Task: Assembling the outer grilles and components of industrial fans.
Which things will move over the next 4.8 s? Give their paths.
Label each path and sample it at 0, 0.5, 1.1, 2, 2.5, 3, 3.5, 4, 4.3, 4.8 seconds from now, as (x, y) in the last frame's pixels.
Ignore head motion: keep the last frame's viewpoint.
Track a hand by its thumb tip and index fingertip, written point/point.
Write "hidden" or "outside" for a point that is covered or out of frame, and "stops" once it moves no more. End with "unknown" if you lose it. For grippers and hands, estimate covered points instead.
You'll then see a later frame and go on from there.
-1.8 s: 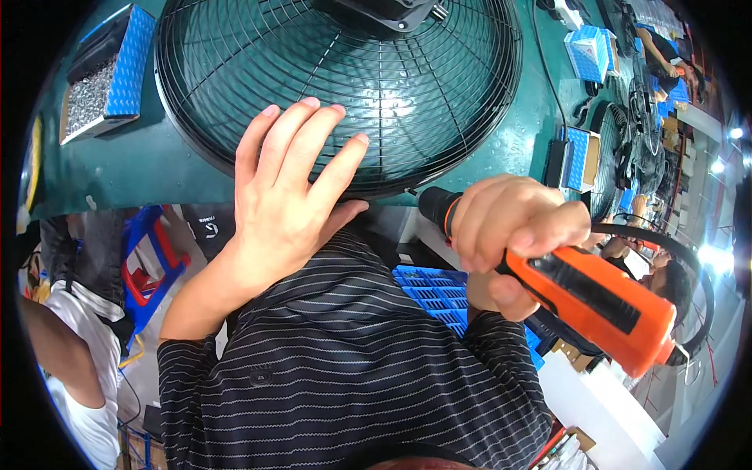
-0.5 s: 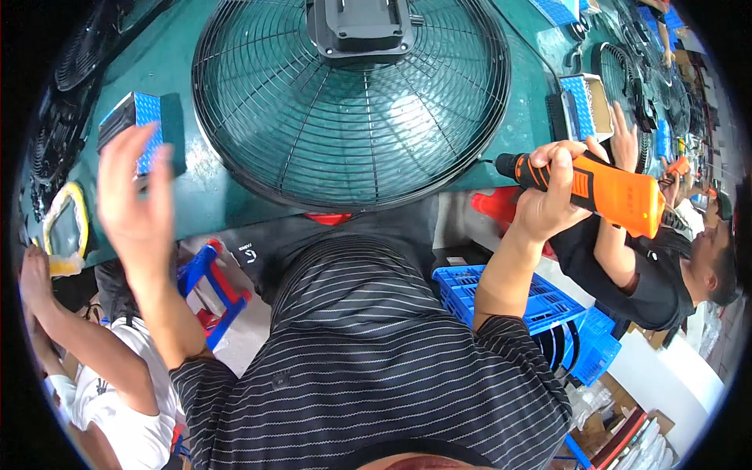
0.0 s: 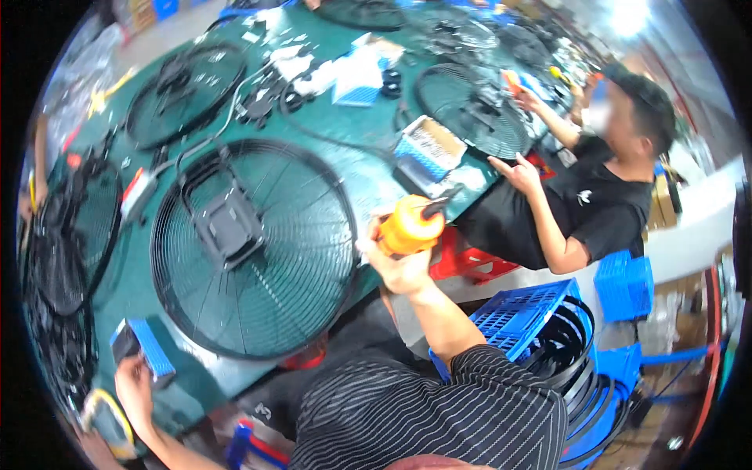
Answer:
orange and black electric screwdriver: (405, 230) (401, 226) (444, 230) (397, 314) (383, 316) (387, 310) (355, 374) (328, 357) (312, 366) (313, 392)
black round fan grille with motor mount and handle: (251, 247) (251, 247) (251, 247) (251, 247) (251, 247) (251, 247) (251, 247) (263, 271) stops
small silver screw: hidden hidden hidden (327, 323) (338, 317) (324, 332) (307, 350) stops
left hand: (142, 369)/(137, 360) (141, 363)/(137, 363) (139, 359)/(135, 361) (302, 374)/(297, 367) (307, 365)/(309, 362) (326, 378)/(327, 368) (310, 353)/(265, 341) (309, 353)/(268, 331) (296, 365)/(258, 329) (299, 362)/(262, 329)
right hand: (358, 246)/(378, 212) (356, 243)/(374, 211) (418, 223)/(430, 194) (434, 296)/(407, 247) (439, 295)/(412, 253) (422, 300)/(387, 258) (359, 411)/(353, 370) (333, 396)/(316, 349) (312, 397)/(297, 354) (320, 414)/(290, 401)

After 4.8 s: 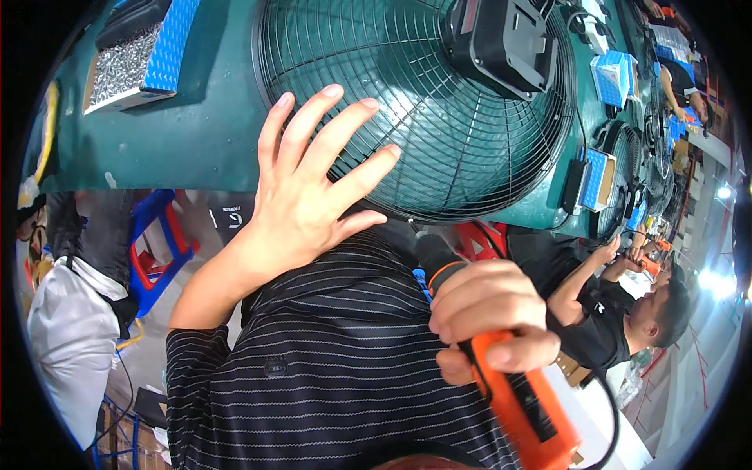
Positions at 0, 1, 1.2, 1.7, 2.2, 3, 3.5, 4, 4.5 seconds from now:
orange and black electric screwdriver: (499, 352) (539, 344) (557, 305) (537, 232) (589, 164) (577, 254) (591, 283) (597, 297) (577, 340)
black round fan grille with motor mount and handle: (423, 88) (424, 87) (426, 84) (430, 69) (431, 51) stops
left hand: (368, 218)/(394, 155) (369, 218)/(395, 164) (368, 219)/(386, 150) (308, 12)/outside (225, 130)/(165, 78) (136, 54)/(131, 50) (121, 50)/(123, 45) (108, 46)/(120, 21) (388, 258)/(409, 245)
right hand: (423, 351)/(484, 360) (477, 357)/(471, 351) (543, 355)/(549, 341) (515, 223)/(521, 204) (590, 142)/(591, 130) (559, 221)/(588, 216) (594, 271)/(617, 251) (601, 292)/(624, 265) (603, 369)/(636, 325)

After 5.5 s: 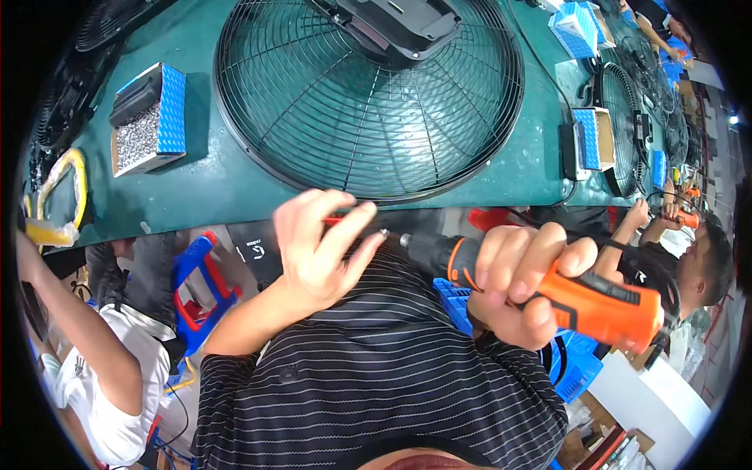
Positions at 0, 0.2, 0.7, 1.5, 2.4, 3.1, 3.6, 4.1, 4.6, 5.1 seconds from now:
orange and black electric screwdriver: (543, 288) (518, 291) (477, 253) (434, 281) (563, 189) (563, 108) (573, 201) (599, 239) (566, 294) (562, 291)
black round fan grille with motor mount and handle: (372, 73) (372, 73) (366, 86) (363, 92) (375, 68) (378, 61) stops
small silver screw: (384, 231) (384, 209) hidden hidden (377, 201) hidden hidden hidden hidden hidden
left hand: (378, 241)/(372, 214) (369, 207)/(353, 166) (351, 214)/(340, 156) (355, 214)/(348, 163) (244, 50)/(216, 37) (229, 168)/(194, 138) (140, 128)/(137, 125) (125, 132)/(121, 126) (380, 265)/(376, 261) (375, 246)/(377, 262)
right hand: (529, 318)/(583, 260) (458, 301)/(520, 263) (408, 266)/(472, 199) (389, 316)/(387, 288) (546, 177)/(550, 154) (565, 89)/(555, 77) (526, 177)/(568, 158) (589, 225)/(627, 195) (624, 331)/(651, 260) (618, 321)/(646, 253)

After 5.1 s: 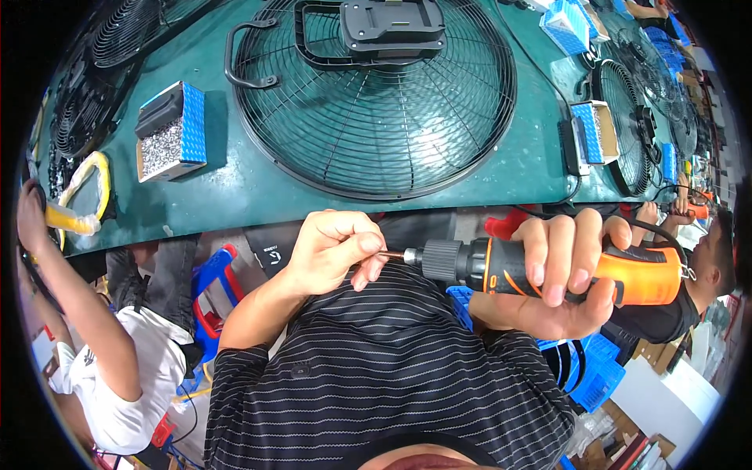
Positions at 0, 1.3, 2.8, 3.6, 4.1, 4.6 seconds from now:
orange and black electric screwdriver: (552, 268) (519, 260) (511, 216) (507, 224) (550, 253) (500, 265)
small silver screw: (381, 251) (395, 184) (360, 184) hidden hidden hidden
left hand: (376, 238)/(379, 255) (391, 205)/(381, 159) (243, 142)/(218, 118) (180, 135)/(178, 130) (325, 234)/(337, 221) (323, 242)/(333, 232)
right hand: (615, 295)/(636, 221) (464, 273)/(524, 230) (482, 281)/(493, 219) (468, 253)/(484, 205) (598, 270)/(612, 187) (554, 310)/(596, 207)

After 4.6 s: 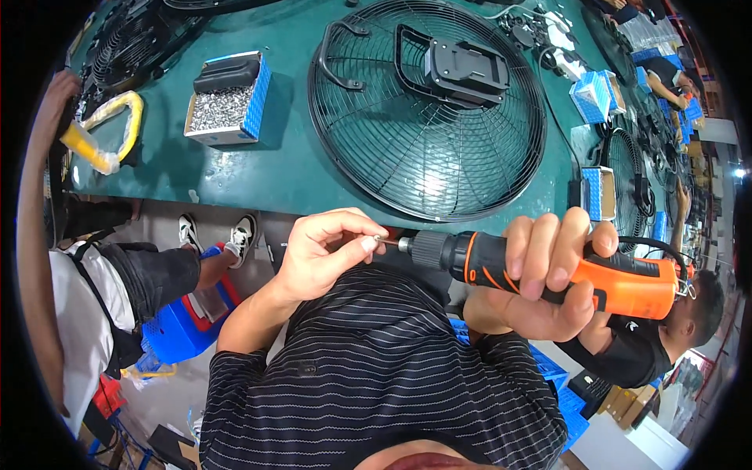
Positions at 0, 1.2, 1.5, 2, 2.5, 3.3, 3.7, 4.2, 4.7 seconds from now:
orange and black electric screwdriver: (550, 268) (408, 134) (352, 102) (310, 102) (371, 127) (605, 264) (591, 243) (589, 227) (587, 225)
small silver screw: (378, 239) (305, 130) (283, 119) (269, 129) hidden hidden hidden hidden hidden
left hand: (370, 243)/(383, 236) (335, 175)/(311, 145) (335, 180)/(311, 149) (337, 182)/(312, 149) (326, 168)/(323, 111) (404, 225)/(419, 173) (312, 110)/(305, 87) (229, 109)/(229, 106) (226, 111)/(227, 104)
right hand: (585, 299)/(613, 235) (381, 170)/(420, 99) (346, 141)/(356, 59) (309, 142)/(312, 65) (355, 195)/(330, 124) (603, 249)/(615, 238) (585, 221)/(600, 218) (581, 209)/(594, 204) (581, 207)/(595, 202)

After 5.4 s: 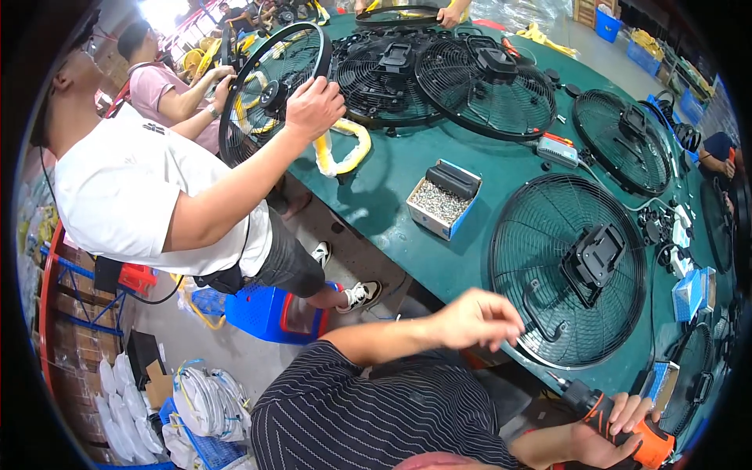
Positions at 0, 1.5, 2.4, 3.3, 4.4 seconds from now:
orange and black electric screwdriver: (619, 425) (590, 416) (587, 402) (556, 349) (549, 323)
black round fan grille with motor mount and handle: (568, 268) (568, 268) (568, 268) (553, 279) (547, 276)
small silver screw: hidden (510, 366) (502, 367) (515, 303) (509, 296)
left hand: (512, 331)/(520, 329) (500, 369)/(507, 359) (494, 363)/(502, 363) (499, 335)/(502, 306) (504, 337)/(505, 304)
right hand: (639, 443)/(660, 415) (599, 435)/(626, 408) (602, 426)/(631, 397) (524, 368)/(566, 344) (516, 355)/(537, 307)

